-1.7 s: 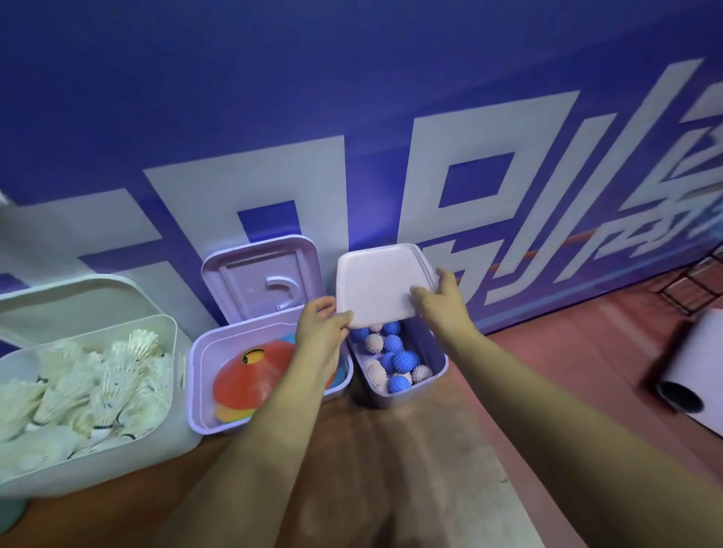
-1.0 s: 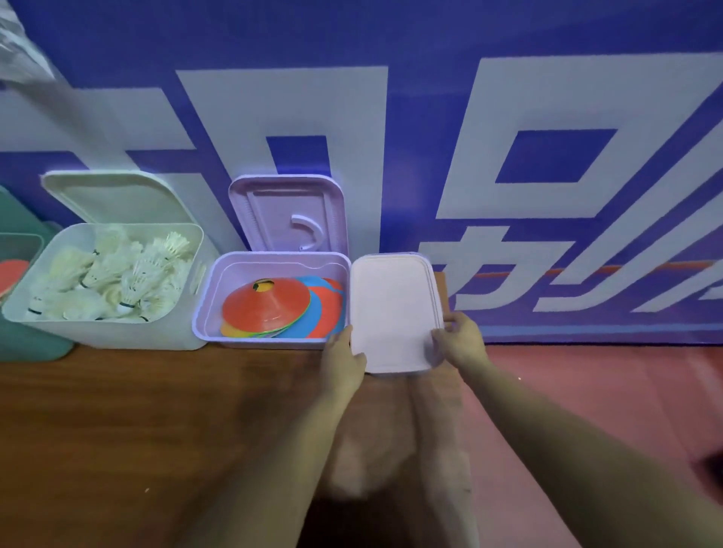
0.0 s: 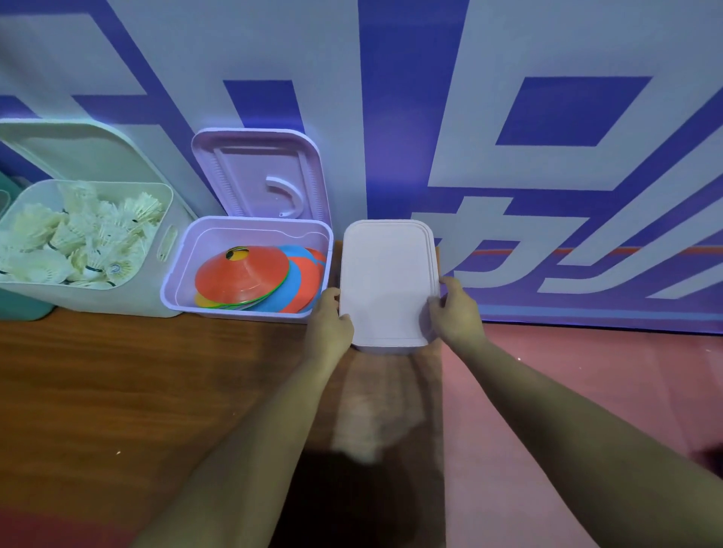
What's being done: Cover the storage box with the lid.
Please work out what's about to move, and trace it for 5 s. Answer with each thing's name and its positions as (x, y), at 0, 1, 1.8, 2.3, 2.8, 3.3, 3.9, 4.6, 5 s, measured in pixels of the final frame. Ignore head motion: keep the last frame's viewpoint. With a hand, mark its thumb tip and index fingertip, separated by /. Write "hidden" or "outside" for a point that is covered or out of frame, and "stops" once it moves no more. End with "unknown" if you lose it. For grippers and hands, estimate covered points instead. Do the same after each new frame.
purple lid with handle: (263, 179) (263, 179) (236, 164) (203, 196) (240, 260) (251, 261) (252, 265) (252, 264) (244, 264)
left hand: (343, 318)/(345, 295) (220, 209)/(213, 197) (154, 131)/(171, 126) (173, 208)/(181, 189) (190, 266)/(171, 248) (211, 271)/(197, 245) (218, 277)/(209, 252) (220, 272)/(204, 251) (76, 207)/(60, 194)
right hand: (437, 299)/(438, 283) (327, 212)/(351, 204) (250, 126)/(292, 139) (259, 186)/(258, 180) (288, 244)/(281, 220) (303, 242)/(321, 238) (298, 251)/(315, 233) (291, 250)/(303, 232) (198, 201)/(231, 189)

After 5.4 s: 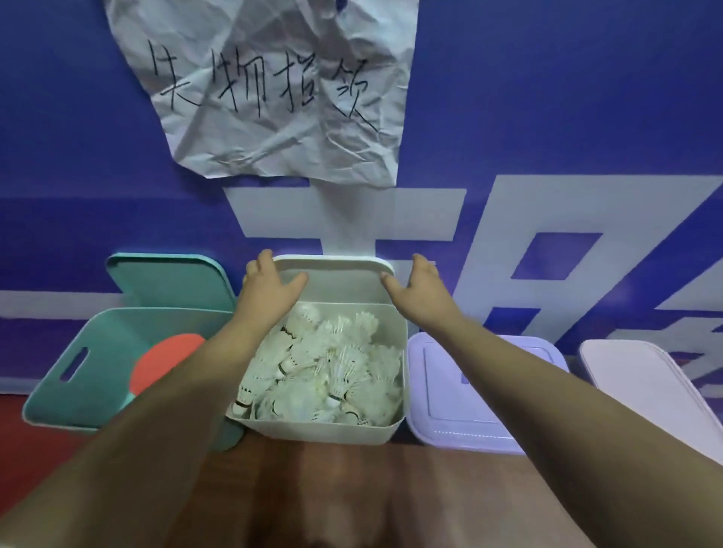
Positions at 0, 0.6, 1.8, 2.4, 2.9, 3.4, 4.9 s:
white lid: (336, 280) (326, 272) (311, 423) (326, 367) (322, 366) (328, 362) (322, 366)
left hand: (302, 273)/(270, 253) (267, 257)/(259, 237) (201, 420)/(175, 400) (252, 370)/(234, 346) (242, 373)/(231, 350) (248, 374)/(244, 344) (253, 352)/(247, 331)
right hand: (382, 273)/(415, 257) (364, 246)/(392, 241) (424, 408)/(409, 388) (401, 363)/(418, 361) (395, 356)/(406, 358) (401, 350)/(412, 349) (385, 349)/(395, 327)

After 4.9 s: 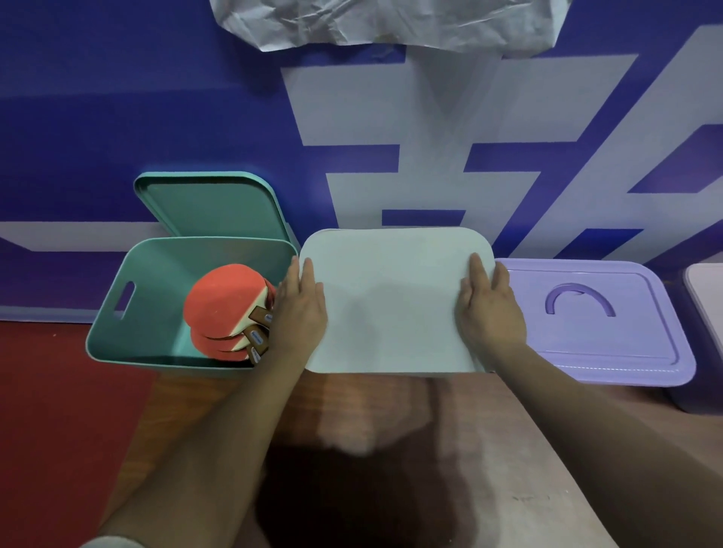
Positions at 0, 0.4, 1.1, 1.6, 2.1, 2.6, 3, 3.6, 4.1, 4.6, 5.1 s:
white lid: (395, 299) (398, 298) (399, 295) (404, 290) (418, 302) stops
teal green lid: (212, 206) (212, 206) (212, 206) (212, 206) (212, 206) (212, 206) (212, 206) (212, 206) (213, 206) (153, 181) (166, 305)
left hand: (316, 285)/(305, 262) (317, 278)/(299, 261) (327, 264)/(307, 246) (332, 258)/(315, 239) (343, 268)/(326, 247) (335, 270)/(320, 262) (334, 267)/(321, 255) (250, 221)/(239, 220) (157, 204)/(127, 186) (40, 148)/(52, 132) (57, 279)/(65, 255)
right hand: (470, 280)/(478, 255) (477, 281)/(487, 260) (481, 278)/(481, 262) (486, 278)/(500, 258) (501, 285)/(505, 263) (499, 279)/(506, 258) (496, 287)/(503, 258) (412, 229)/(429, 210) (243, 187)/(279, 203) (188, 135)/(223, 162) (235, 285)/(239, 262)

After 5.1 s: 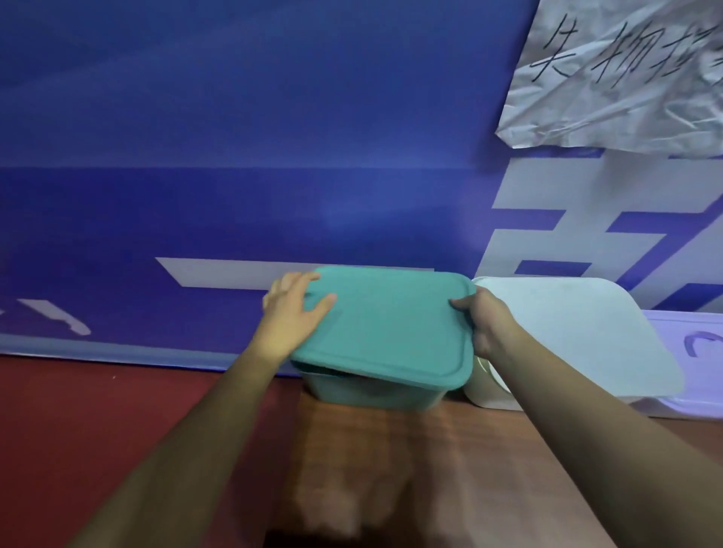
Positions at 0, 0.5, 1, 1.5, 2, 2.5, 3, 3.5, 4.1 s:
left hand: (333, 294)/(317, 279) (306, 324)/(296, 318) (306, 334)/(295, 327) (306, 335)/(301, 329) (307, 329)/(300, 306) (431, 312)/(419, 301) (499, 334)/(480, 318) (488, 327)/(470, 311) (491, 334)/(487, 307)
right hand: (450, 308)/(444, 292) (451, 293)/(457, 288) (449, 318)/(448, 296) (454, 320)/(448, 291) (450, 319)/(454, 287) (530, 298)/(539, 283) (622, 324)/(642, 323) (628, 328)/(641, 330) (626, 329)/(633, 313)

